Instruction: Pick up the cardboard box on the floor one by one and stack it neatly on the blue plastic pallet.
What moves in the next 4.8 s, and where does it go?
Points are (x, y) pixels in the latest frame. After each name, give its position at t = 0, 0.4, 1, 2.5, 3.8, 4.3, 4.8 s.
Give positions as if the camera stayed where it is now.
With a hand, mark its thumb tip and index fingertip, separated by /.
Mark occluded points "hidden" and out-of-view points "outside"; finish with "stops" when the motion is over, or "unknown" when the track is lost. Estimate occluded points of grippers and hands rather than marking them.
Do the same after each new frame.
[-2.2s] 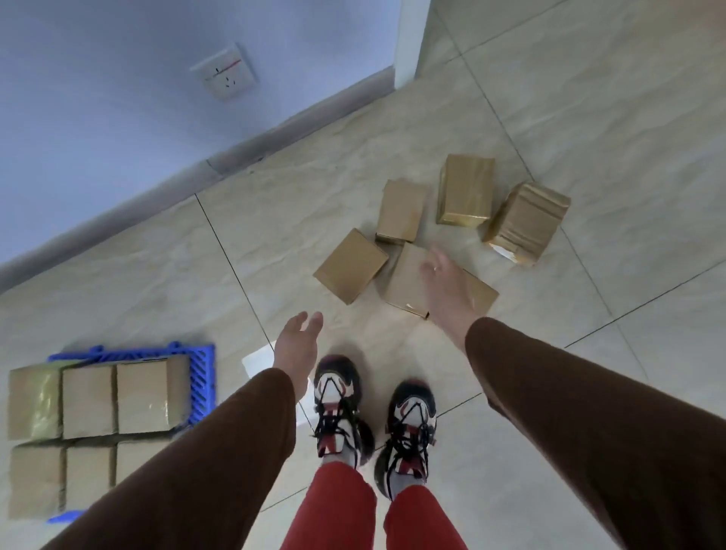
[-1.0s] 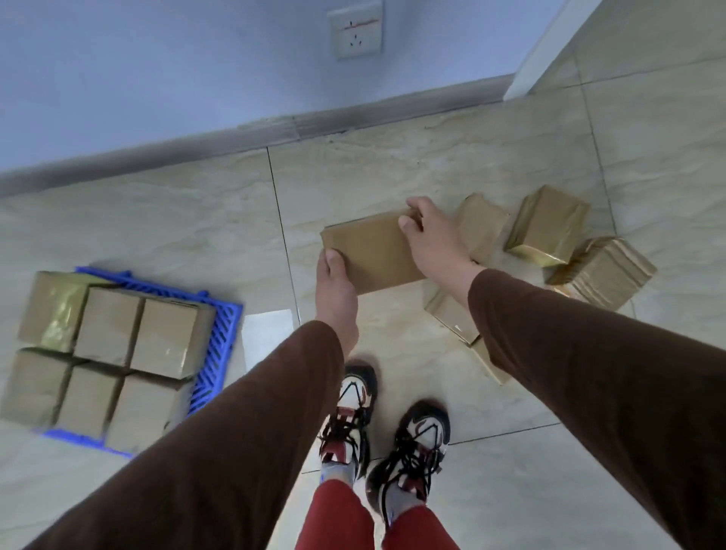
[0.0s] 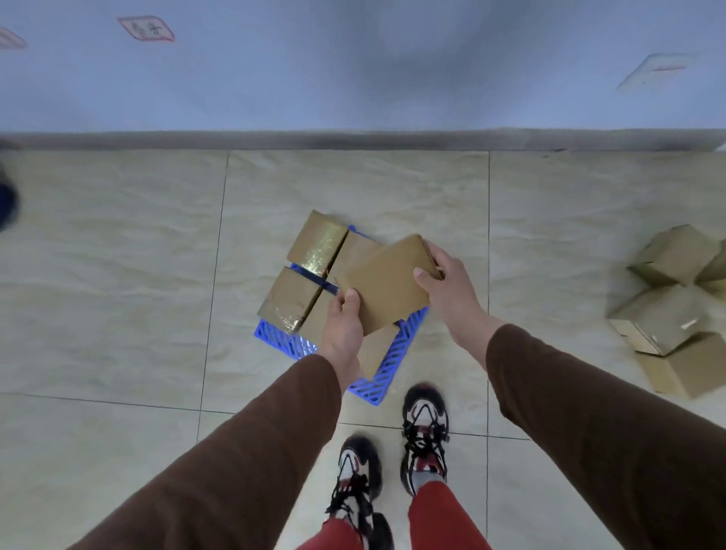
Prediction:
plain brown cardboard box: (388, 284) (315, 247) (310, 240) stops
cardboard box with white label scrap: (660, 319) (660, 319) (660, 319) (660, 319) (660, 319) (662, 319) (654, 286)
left hand: (350, 288)/(354, 289) (296, 263)/(279, 263) (296, 257)/(285, 252) (537, 368)/(503, 337) (626, 316)/(589, 301) (643, 311)/(627, 319) (634, 288)/(619, 285)
right hand: (416, 271)/(422, 243) (334, 229)/(336, 217) (340, 224)/(333, 217) (645, 447)/(642, 437) outside (701, 297)/(685, 309) (719, 276)/(699, 267)

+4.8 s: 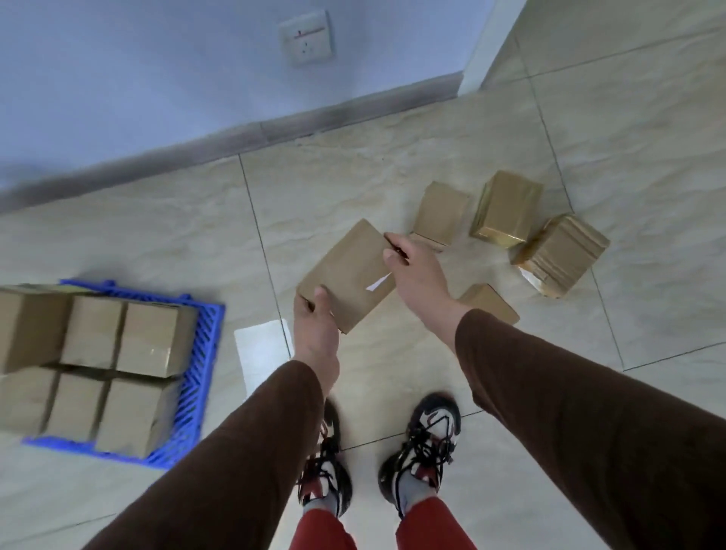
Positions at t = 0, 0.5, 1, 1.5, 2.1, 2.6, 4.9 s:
cardboard box with white label scrap: (349, 276) (173, 381) (62, 397) (28, 358) (54, 338) (64, 334) hidden
left hand: (318, 289)/(321, 284) (127, 412)/(133, 391) (19, 436)/(26, 417) (1, 402)/(21, 389) (33, 371)/(42, 368) (45, 367)/(57, 365) (435, 310)/(416, 294)
right hand: (389, 252)/(380, 244) (204, 362)/(207, 337) (89, 383)/(84, 359) (43, 339)/(43, 319) (78, 317)/(74, 302) (86, 318)/(90, 293) (588, 390)/(598, 392)

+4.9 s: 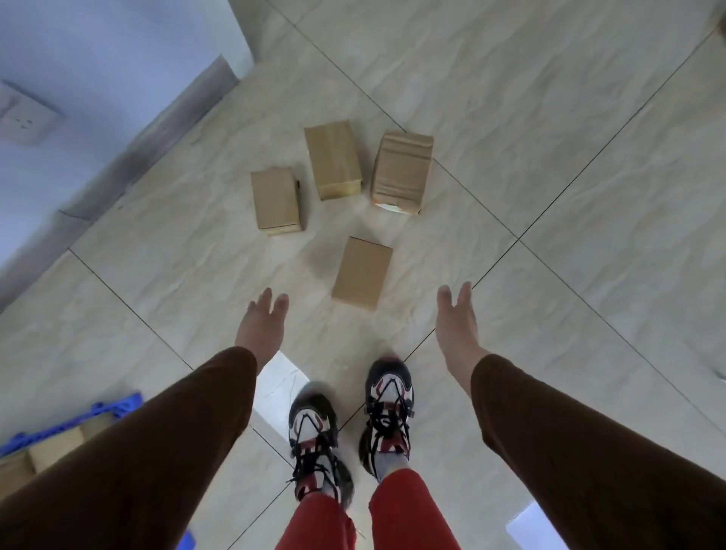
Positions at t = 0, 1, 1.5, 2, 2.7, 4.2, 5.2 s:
smooth brown cardboard box: (362, 272) (307, 272) (140, 466) outside (44, 486) (24, 490) (24, 490)
left hand: (282, 295)/(269, 287) (257, 285)/(271, 275) (52, 537)/(82, 516) outside (24, 538)/(38, 524) outside/(39, 546) (182, 301)/(193, 301)
right hand: (447, 286)/(468, 280) (327, 272)/(331, 256) (141, 482)/(151, 462) outside (38, 512)/(60, 487) (149, 531)/(198, 486) (315, 259)/(337, 250)

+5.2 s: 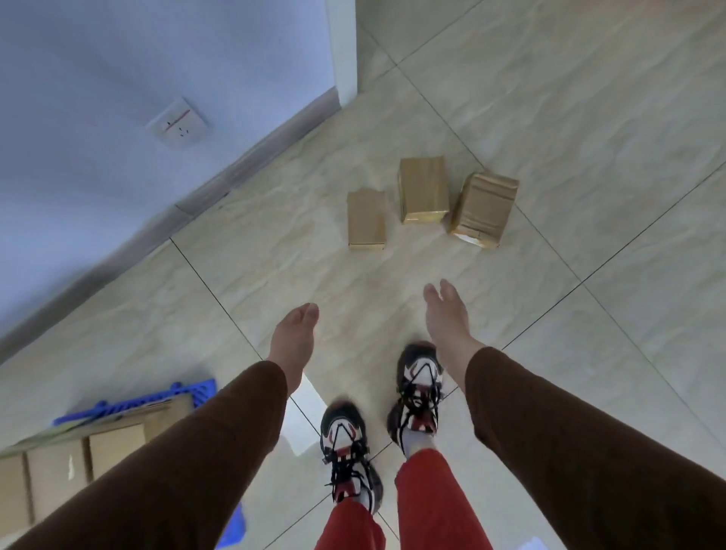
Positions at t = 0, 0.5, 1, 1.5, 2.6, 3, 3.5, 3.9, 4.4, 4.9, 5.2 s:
small cardboard box: (366, 219) (366, 219) (358, 220) (301, 229) outside outside outside outside stops
left hand: (314, 305)/(312, 305) (315, 210)/(297, 197) (342, 217)/(342, 218) (272, 238)/(273, 229) outside outside outside outside outside outside (232, 543)/(221, 500)
right hand: (431, 283)/(443, 276) (397, 204)/(419, 189) (372, 211)/(370, 209) (325, 229)/(322, 212) outside outside outside outside/(58, 548) outside outside (351, 547)/(363, 522)

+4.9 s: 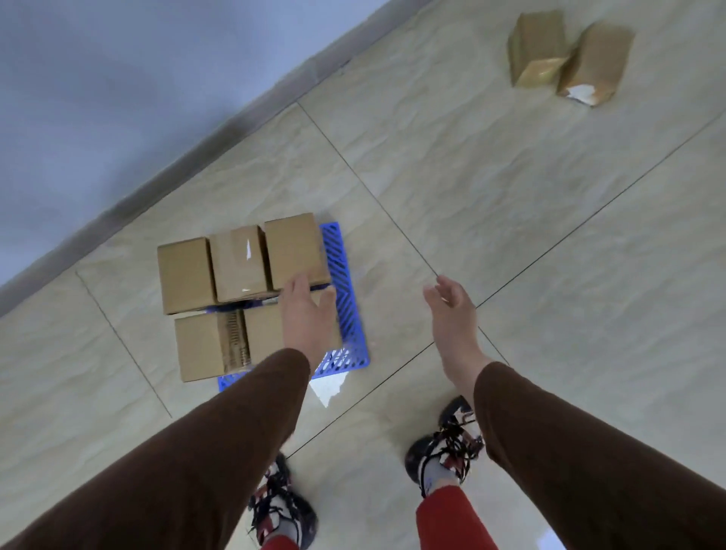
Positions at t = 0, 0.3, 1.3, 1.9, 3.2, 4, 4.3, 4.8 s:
crumpled cardboard box: (597, 65) (597, 65) (597, 65) (597, 65) (565, 54) (344, 310) (277, 344) (261, 344)
left hand: (328, 290)/(314, 275) (459, 224)/(435, 208) (579, 43)/(551, 44) (603, 16)/(582, 12) (554, 35)/(516, 45) (310, 323)/(311, 319) (247, 365)/(235, 359) (244, 369)/(244, 371)
right hand: (426, 286)/(433, 277) (566, 229)/(565, 226) (717, 22)/(705, 36) (652, 30)/(657, 44) (615, 36)/(605, 40) (376, 300)/(372, 294) (301, 344)/(304, 338) (281, 344)/(284, 336)

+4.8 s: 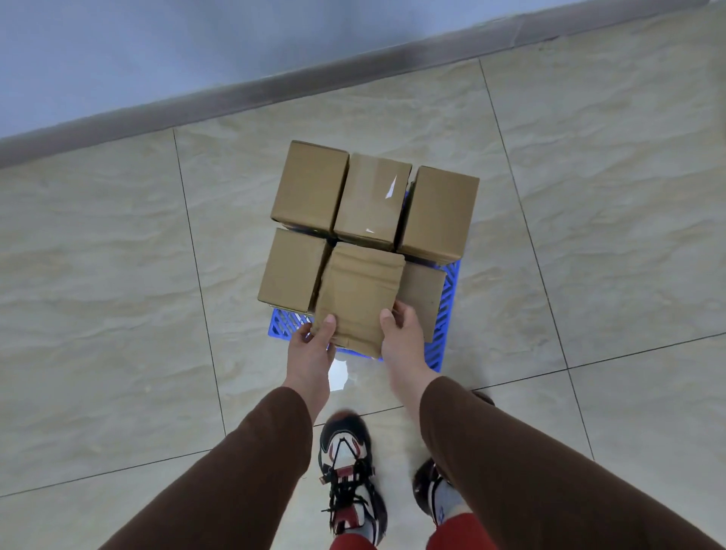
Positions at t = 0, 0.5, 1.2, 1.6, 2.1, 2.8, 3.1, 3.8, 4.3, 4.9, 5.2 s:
glossy taped cardboard box: outside outside outside outside outside outside outside outside outside (617, 278) (507, 319)
left hand: (335, 319)/(324, 320) (331, 309)/(331, 312) (343, 320)/(327, 329) (487, 324)/(453, 318) outside outside outside outside outside (621, 279)/(612, 282) (511, 337)/(471, 318)
right hand: (386, 310)/(388, 302) (379, 300)/(385, 290) (408, 316)/(422, 297) (572, 308)/(572, 293) outside outside outside outside outside (698, 282)/(667, 273) (554, 340)/(546, 321)

